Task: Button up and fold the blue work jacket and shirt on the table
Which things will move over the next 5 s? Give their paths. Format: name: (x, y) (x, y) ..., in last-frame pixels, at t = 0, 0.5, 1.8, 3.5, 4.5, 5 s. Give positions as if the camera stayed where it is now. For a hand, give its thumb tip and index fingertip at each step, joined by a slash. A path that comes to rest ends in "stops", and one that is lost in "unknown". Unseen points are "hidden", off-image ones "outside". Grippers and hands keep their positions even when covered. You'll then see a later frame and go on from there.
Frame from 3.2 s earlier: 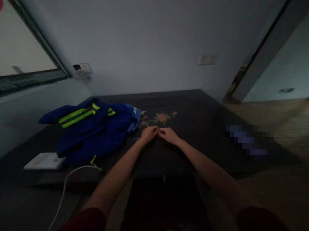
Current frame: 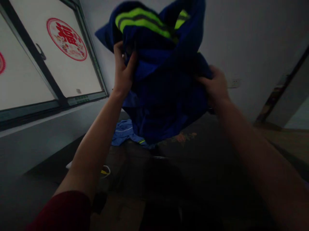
dark blue work jacket with reflective stripes: (159, 74) (187, 176) (194, 174) hidden (273, 53) (263, 100)
right hand: (192, 79)/(193, 74) (201, 196)/(186, 182) (193, 128)/(190, 127) unknown

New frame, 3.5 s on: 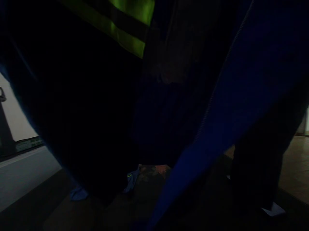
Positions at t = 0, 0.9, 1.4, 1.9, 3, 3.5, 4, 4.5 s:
dark blue work jacket with reflective stripes: hidden (174, 158) (185, 178) (180, 162) (165, 146) (165, 146) (165, 146) (174, 156)
light blue work shirt: (80, 192) (80, 192) (80, 192) (80, 192) hidden hidden (96, 143) (92, 145)

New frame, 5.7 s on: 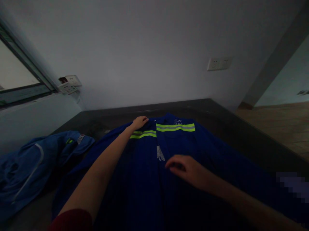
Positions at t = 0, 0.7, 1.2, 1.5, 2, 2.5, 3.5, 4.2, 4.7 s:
dark blue work jacket with reflective stripes: (164, 173) (161, 171) (159, 174) (160, 177) (161, 175) (162, 169) stops
left hand: (149, 120)/(149, 121) (153, 139)/(152, 136) (154, 139)/(153, 139) (154, 138)/(153, 138) (155, 129)/(154, 128) (157, 130)/(158, 129) (157, 128)/(158, 128) (158, 129)/(156, 131) (156, 129)/(154, 131)
right hand: (171, 169)/(165, 168) (154, 134)/(159, 131) (154, 134)/(159, 132) (160, 133)/(159, 133) (161, 130)/(160, 127) (160, 131)/(159, 129) (160, 130)/(159, 129) (159, 130)/(160, 131) (158, 130)/(158, 129)

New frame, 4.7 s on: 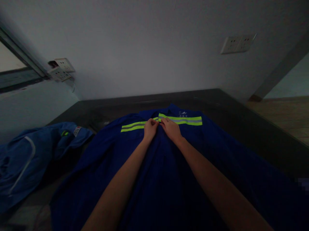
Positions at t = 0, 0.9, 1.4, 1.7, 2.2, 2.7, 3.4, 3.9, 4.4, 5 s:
dark blue work jacket with reflective stripes: (166, 168) (166, 167) (167, 181) (168, 186) (167, 181) (167, 181) stops
left hand: (158, 122)/(157, 124) (159, 127)/(158, 124) (158, 147)/(160, 145) (158, 149)/(159, 146) (162, 150)/(161, 149) (162, 142)/(163, 143) (162, 143)/(163, 143) (161, 144)/(164, 145) (165, 142)/(162, 148) (164, 146)/(164, 148)
right hand: (161, 124)/(161, 123) (164, 124)/(163, 125) (163, 149)/(162, 146) (164, 154)/(164, 147) (169, 144)/(168, 142) (168, 143)/(168, 140) (167, 142)/(166, 141) (166, 142)/(166, 143) (166, 145)/(168, 146) (165, 144)/(169, 144)

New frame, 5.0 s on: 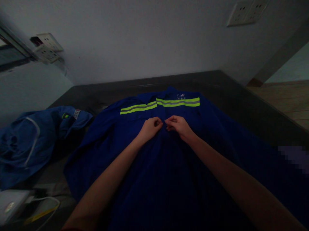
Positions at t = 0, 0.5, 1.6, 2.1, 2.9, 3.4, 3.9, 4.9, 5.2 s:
dark blue work jacket with reflective stripes: (165, 154) (165, 154) (166, 159) (166, 161) (167, 165) (168, 166) (168, 172) stops
left hand: (162, 124)/(162, 126) (164, 125)/(161, 127) (160, 126)/(158, 120) (158, 163)/(157, 156) (163, 156)/(161, 156) (167, 150)/(168, 148) (166, 150)/(168, 148) (169, 149)/(168, 145) (169, 149)/(168, 145)
right hand: (163, 121)/(167, 122) (164, 123)/(166, 123) (161, 129)/(161, 131) (166, 157)/(176, 154) (175, 152)/(175, 150) (178, 147)/(173, 144) (179, 151)/(171, 146) (172, 154)/(170, 150) (173, 153)/(172, 147)

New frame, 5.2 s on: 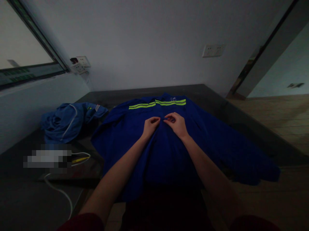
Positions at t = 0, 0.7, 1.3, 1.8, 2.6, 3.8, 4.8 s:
left hand: (162, 120)/(162, 120) (164, 120)/(161, 123) (162, 121)/(159, 126) (161, 121)/(161, 124) (164, 127)/(161, 129) (150, 156)/(154, 155) (153, 148)/(154, 144)
right hand: (165, 120)/(164, 118) (164, 123)/(164, 125) (163, 123)/(162, 123) (163, 122)/(164, 123) (163, 121)/(166, 123) (156, 159)/(153, 153) (169, 154)/(172, 149)

